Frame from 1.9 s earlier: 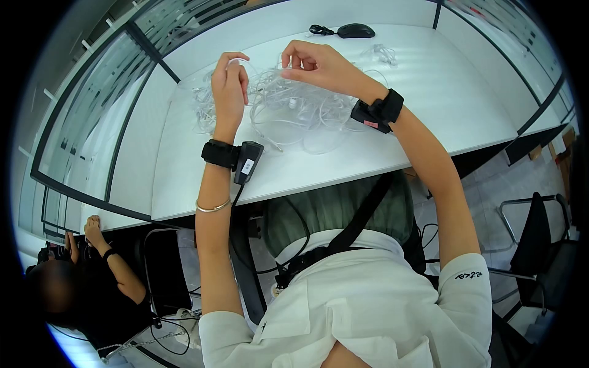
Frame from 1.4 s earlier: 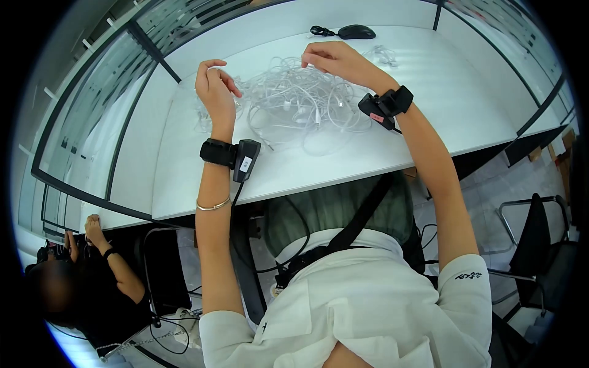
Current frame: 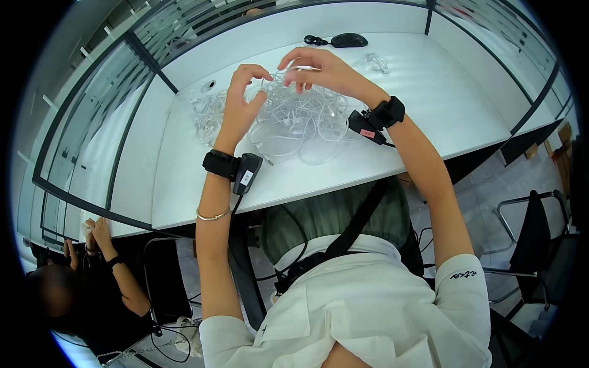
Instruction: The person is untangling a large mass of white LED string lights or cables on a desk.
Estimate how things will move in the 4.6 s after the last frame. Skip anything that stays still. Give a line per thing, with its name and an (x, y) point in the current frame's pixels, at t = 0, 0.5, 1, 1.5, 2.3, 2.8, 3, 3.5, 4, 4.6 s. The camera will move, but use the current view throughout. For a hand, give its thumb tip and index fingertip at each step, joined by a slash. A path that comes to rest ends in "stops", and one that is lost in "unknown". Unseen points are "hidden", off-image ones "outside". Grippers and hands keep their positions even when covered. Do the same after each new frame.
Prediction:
left hand: (264, 94)/(267, 79) (274, 93)/(271, 85) (282, 107)/(282, 99) (281, 99)/(279, 91) (276, 93)/(274, 95) (275, 89)/(275, 92) (279, 92)/(279, 90) (273, 87)/(277, 86) (274, 92)/(274, 84) (260, 76)/(258, 76)
right hand: (290, 78)/(281, 70) (290, 97)/(283, 88) (300, 108)/(298, 103) (294, 91)/(296, 92) (292, 75)/(294, 81) (292, 69)/(295, 73) (293, 69)/(298, 80) (291, 73)/(303, 89) (291, 74)/(294, 92) (295, 79)/(293, 79)

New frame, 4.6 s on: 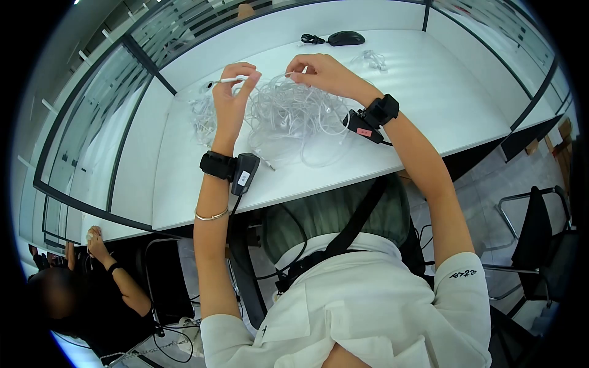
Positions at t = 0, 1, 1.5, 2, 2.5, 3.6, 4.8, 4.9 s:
large tangle of white earphone cables: (291, 109) (288, 119) (294, 107) (290, 105) (290, 84) (293, 99) (310, 104) (309, 104)
left hand: (256, 75)/(255, 75) (251, 70)/(267, 77) (276, 92)/(274, 78) (260, 84)/(262, 81) (224, 73)/(222, 68) (229, 77)/(234, 76) (290, 97)/(291, 82) (288, 96)/(288, 81)
right hand: (292, 78)/(290, 77) (285, 99)/(283, 93) (286, 67)/(283, 68) (294, 79)/(294, 77) (326, 27)/(316, 34) (322, 83)/(312, 72) (316, 54)/(313, 66) (317, 53)/(315, 66)

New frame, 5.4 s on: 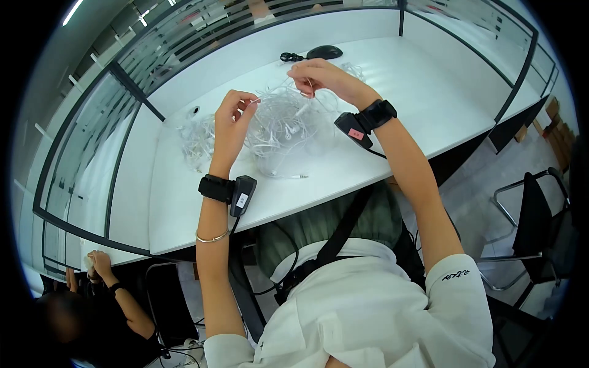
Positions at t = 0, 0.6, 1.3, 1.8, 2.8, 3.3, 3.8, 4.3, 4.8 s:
large tangle of white earphone cables: (283, 121) (283, 129) (285, 128) (285, 128) (292, 122) (291, 132) (292, 133) (284, 130) (283, 136)
left hand: (253, 104)/(255, 102) (242, 109)/(249, 107) (245, 109)/(250, 106) (242, 100)/(248, 101) (275, 127)/(272, 118) (274, 122)/(273, 118) (276, 126)/(275, 116) (268, 113)/(263, 109) (267, 111)/(266, 108)
right hand: (290, 72)/(309, 86) (282, 106)/(291, 104) (279, 92)/(282, 91) (282, 83)/(291, 101) (297, 70)/(298, 78) (289, 105)/(285, 102) (297, 118)/(297, 114) (277, 94)/(279, 85) (273, 117)/(280, 109)

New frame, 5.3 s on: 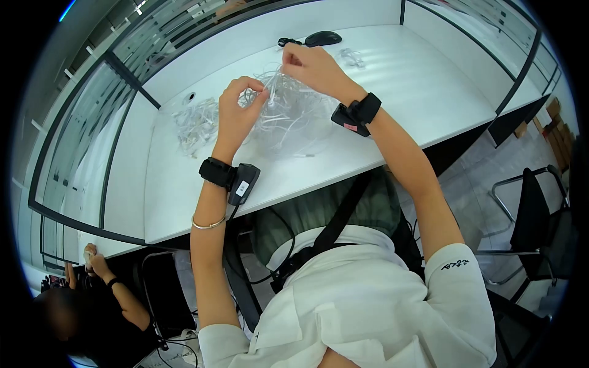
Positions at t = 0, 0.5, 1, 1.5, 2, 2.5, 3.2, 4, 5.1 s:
large tangle of white earphone cables: (283, 105) (287, 111) (292, 114) (286, 111) (283, 114) (282, 117) (292, 109) (295, 102) (292, 120)
left hand: (266, 93)/(261, 92) (259, 88)/(249, 100) (257, 103)/(264, 109) (239, 77)/(251, 89) (229, 75)/(246, 89) (232, 74)/(250, 86) (272, 98)/(268, 84) (270, 116)/(287, 76) (285, 96)/(279, 87)
right hand: (283, 70)/(290, 68) (280, 79)/(286, 77) (285, 79)/(292, 84) (278, 86)/(280, 84) (283, 107)/(274, 99) (286, 107)/(282, 99) (279, 71)/(283, 68) (286, 51)/(287, 48) (278, 99)/(270, 93)

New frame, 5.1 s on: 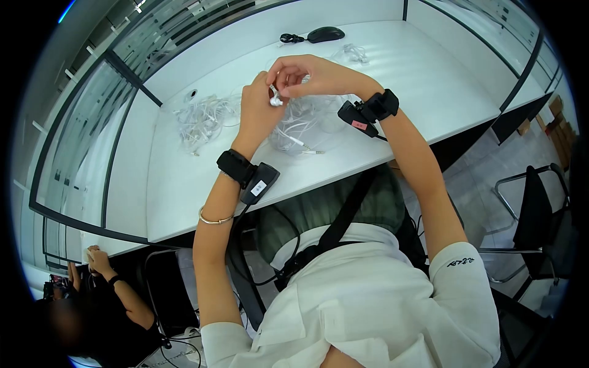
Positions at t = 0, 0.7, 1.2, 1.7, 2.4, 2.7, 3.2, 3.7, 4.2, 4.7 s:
left hand: (289, 92)/(283, 83) (279, 88)/(274, 86) (278, 87)/(274, 85) (273, 85)/(272, 77) (276, 86)/(273, 81) (267, 90)/(266, 81) (269, 87)/(268, 80) (275, 89)/(274, 84) (277, 90)/(265, 80) (274, 87)/(269, 75)
right hand: (282, 94)/(274, 89) (292, 81)/(292, 78) (285, 83)/(287, 78) (282, 82)/(282, 77) (279, 81)/(285, 76) (281, 78)/(283, 73) (279, 83)/(283, 76) (283, 66)/(289, 62) (285, 63)/(291, 60) (285, 75)/(288, 73)

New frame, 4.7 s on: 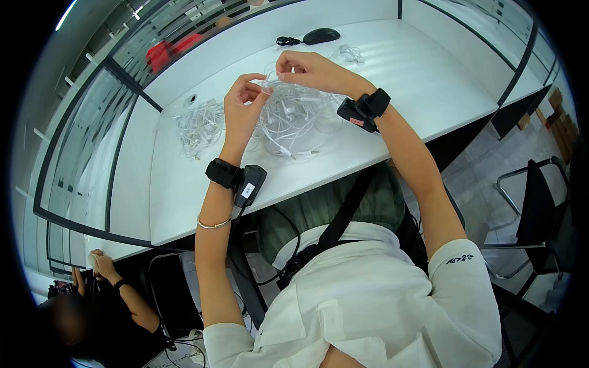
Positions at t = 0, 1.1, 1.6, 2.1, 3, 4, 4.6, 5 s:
left hand: (270, 90)/(265, 78) (278, 98)/(275, 90) (278, 94)/(272, 92) (271, 88)/(269, 87) (270, 89)/(269, 91) (263, 83)/(265, 85) (270, 92)/(273, 93) (266, 87)/(267, 91)
right hand: (280, 78)/(284, 76) (281, 61)/(280, 60) (276, 81)/(266, 75) (285, 83)/(290, 78) (282, 87)/(286, 82) (279, 71)/(279, 68) (288, 84)/(290, 83) (287, 61)/(291, 61)

